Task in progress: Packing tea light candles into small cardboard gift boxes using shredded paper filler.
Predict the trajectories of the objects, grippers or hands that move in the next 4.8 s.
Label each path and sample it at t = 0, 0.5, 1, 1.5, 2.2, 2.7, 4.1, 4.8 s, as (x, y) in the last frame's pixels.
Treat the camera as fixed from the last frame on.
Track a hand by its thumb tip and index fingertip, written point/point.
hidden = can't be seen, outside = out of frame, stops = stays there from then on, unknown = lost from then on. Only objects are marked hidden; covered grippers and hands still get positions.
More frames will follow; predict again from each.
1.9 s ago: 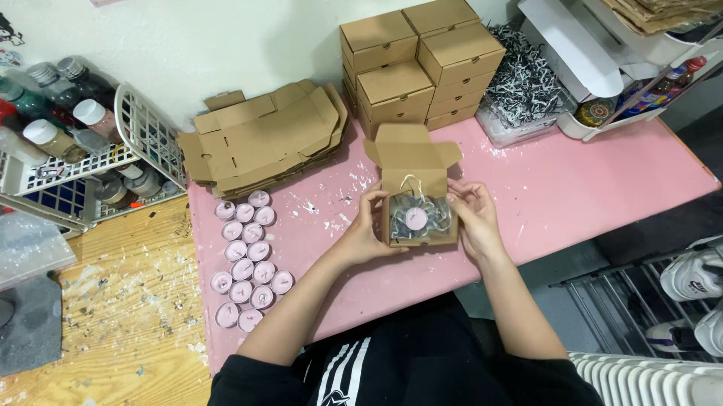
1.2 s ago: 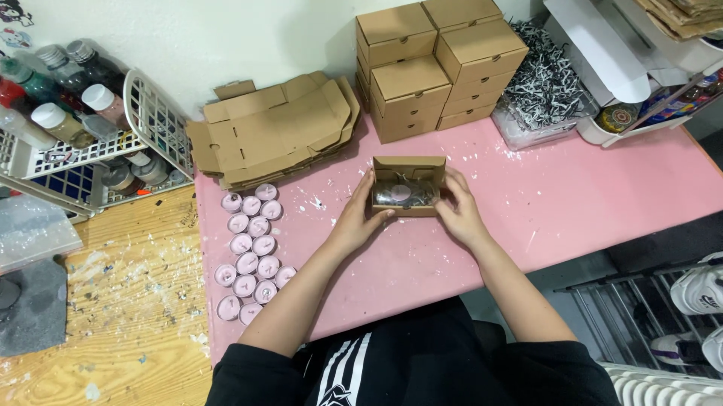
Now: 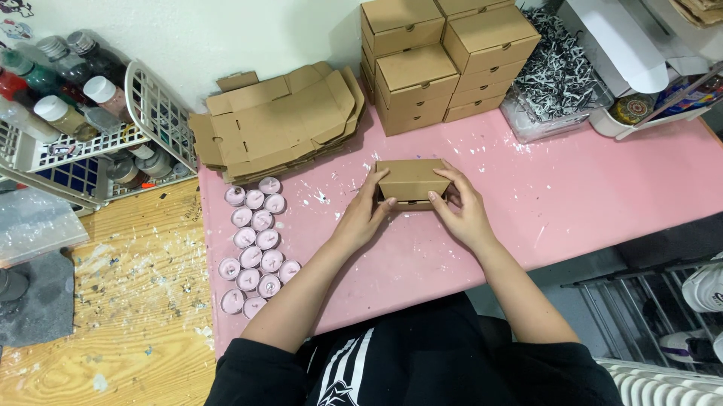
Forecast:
small cardboard gift box: (412, 185) (409, 183) (416, 187) (444, 59) (450, 49) stops
small cardboard gift box: (273, 118) (273, 118) (273, 118) (273, 118) (273, 118) (274, 112) (437, 139) (434, 159)
left hand: (394, 200)/(384, 169) (399, 209)/(387, 181) (401, 209)/(393, 177) (408, 89)/(386, 53) (399, 74)/(348, 42) (309, 142)/(305, 135) (408, 208)/(385, 127) (409, 180)/(384, 119)
right hand: (430, 197)/(437, 172) (427, 204)/(431, 178) (433, 196)/(430, 174) (498, 60)/(502, 18) (471, 70)/(495, 14) (357, 183)/(348, 143) (484, 128)/(461, 107) (489, 198)/(470, 116)

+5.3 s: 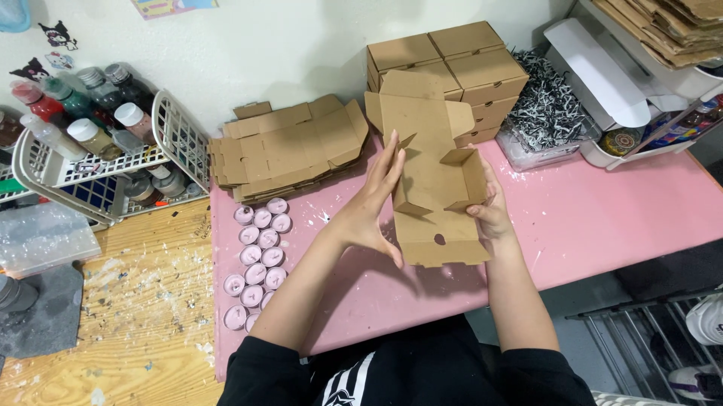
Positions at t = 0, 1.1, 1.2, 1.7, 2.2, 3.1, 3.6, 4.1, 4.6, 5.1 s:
small cardboard gift box: (435, 183) (419, 172) (419, 175) (413, 174) (419, 206) (428, 215) stops
bunch of black and white shredded paper: hidden hidden hidden hidden hidden hidden hidden (541, 108) (527, 100) (491, 78)
left hand: (402, 269)/(402, 151) (396, 197)/(390, 175) (396, 197)/(391, 178) (400, 197)/(383, 163) (391, 186)/(392, 178) (396, 189)/(365, 166) (476, 175)/(480, 153) (523, 123)/(533, 96) (514, 96)/(514, 84) (485, 85)/(486, 70)
right hand: (465, 210)/(470, 150) (427, 192)/(428, 181) (427, 193)/(430, 180) (434, 186)/(443, 158) (450, 180)/(445, 170) (478, 172)/(510, 155) (532, 158)/(537, 139) (543, 116)/(552, 92) (545, 132)/(553, 109) (550, 121)/(549, 122)

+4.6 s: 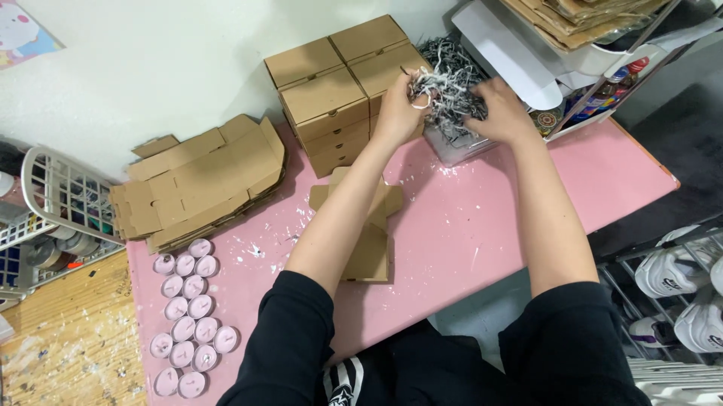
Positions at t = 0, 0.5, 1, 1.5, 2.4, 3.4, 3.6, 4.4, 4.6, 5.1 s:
small cardboard gift box: (367, 235) (367, 235) (367, 235) (367, 235) (355, 241) (357, 239) (353, 242) (316, 273) stops
bunch of black and white shredded paper: (444, 92) (387, 86) (348, 188) (350, 254) (360, 250) (362, 248) (359, 249) (339, 261) stops
small clear plastic bag: hidden hidden hidden hidden (451, 136) (453, 118) (449, 104) (309, 252) (301, 257) (287, 260)
left hand: (428, 93)/(426, 80) (385, 93)/(384, 77) (342, 194)/(346, 176) (335, 251)/(339, 232) (369, 295)/(363, 269) (371, 290)/(367, 264) (372, 285)/(368, 254) (289, 252)/(279, 232) (284, 261)/(277, 245) (277, 247)/(270, 236)
right hand: (470, 121)/(474, 96) (476, 106)/(477, 106) (380, 196)/(367, 151) (369, 252)/(364, 233) (467, 140)/(459, 136) (459, 114)/(457, 109) (467, 104)/(466, 95) (316, 240)/(321, 205) (309, 245)/(313, 211) (297, 245)/(284, 226)

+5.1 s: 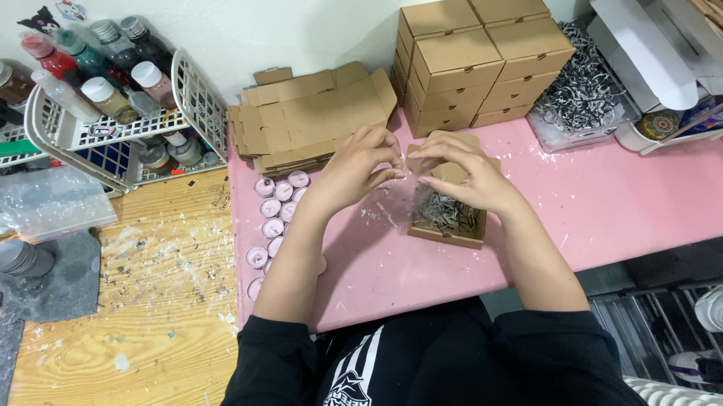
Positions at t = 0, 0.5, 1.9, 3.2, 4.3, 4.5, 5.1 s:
bunch of black and white shredded paper: (447, 211) (447, 211) (447, 211) (447, 211) (466, 212) (469, 205) (469, 205)
small clear plastic bag: (409, 194) (408, 194) (324, 129) (436, 151) (477, 181) (453, 202) (451, 211)
pink tea light candle: (300, 196) (300, 196) (330, 187) (435, 162) (488, 187) (461, 206) (456, 216)
left hand: (401, 180)/(397, 168) (405, 186)/(410, 173) (329, 138)/(321, 133) (421, 153)/(414, 146) (434, 217)/(434, 195) (409, 209)/(402, 169) (438, 245)/(419, 176)
right hand: (423, 182)/(416, 160) (421, 187)/(424, 179) (337, 203)/(331, 179) (448, 171)/(446, 158) (497, 186)/(501, 169) (463, 204)/(465, 187) (463, 208)/(470, 198)

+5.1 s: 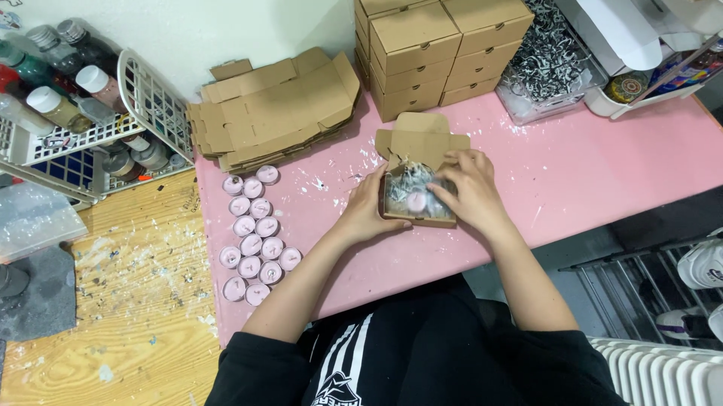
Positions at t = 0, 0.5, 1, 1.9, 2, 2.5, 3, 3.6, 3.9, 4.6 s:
small cardboard gift box: (420, 180) (428, 183) (420, 184) (400, 161) (400, 157) (387, 160) (388, 159) (384, 159) (383, 155) (395, 140)
pink tea light candle: (416, 202) (389, 167) (389, 167) (389, 167) (389, 167) (389, 167) hidden hidden hidden hidden
left hand: (409, 231)/(384, 161) (412, 232)/(399, 166) (406, 240)/(414, 179) (395, 194)/(344, 137) (393, 189)/(351, 137) (382, 187)/(346, 145) (380, 187)/(348, 147) (372, 175)/(363, 156) (372, 176)/(364, 154) (383, 179)/(360, 142)
right hand: (431, 191)/(437, 180) (457, 179)/(452, 175) (447, 179)/(450, 156) (440, 144)/(430, 136) (439, 148)/(432, 132) (416, 166)/(413, 139) (414, 156)/(419, 142) (409, 171)/(405, 155) (411, 169)/(407, 150) (430, 143)/(427, 125)

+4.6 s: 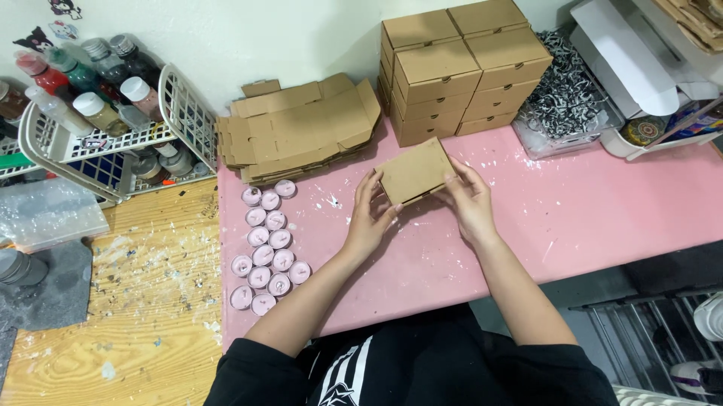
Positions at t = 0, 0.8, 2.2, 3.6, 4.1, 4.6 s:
small cardboard gift box: (416, 173) outside (514, 18) stops
unfolded cardboard box blank: (298, 124) (298, 124) (325, 120) (436, 175) (431, 196) (437, 206)
left hand: (399, 207)/(380, 170) (471, 35)/(468, 2) (344, 130)/(340, 132) (398, 257)/(389, 158) (417, 238)/(402, 171) (410, 288)/(416, 186)
right hand: (448, 176)/(447, 159) outside (370, 177)/(363, 151) (446, 209)/(448, 189) (435, 231)/(472, 166) (455, 221)/(471, 163)

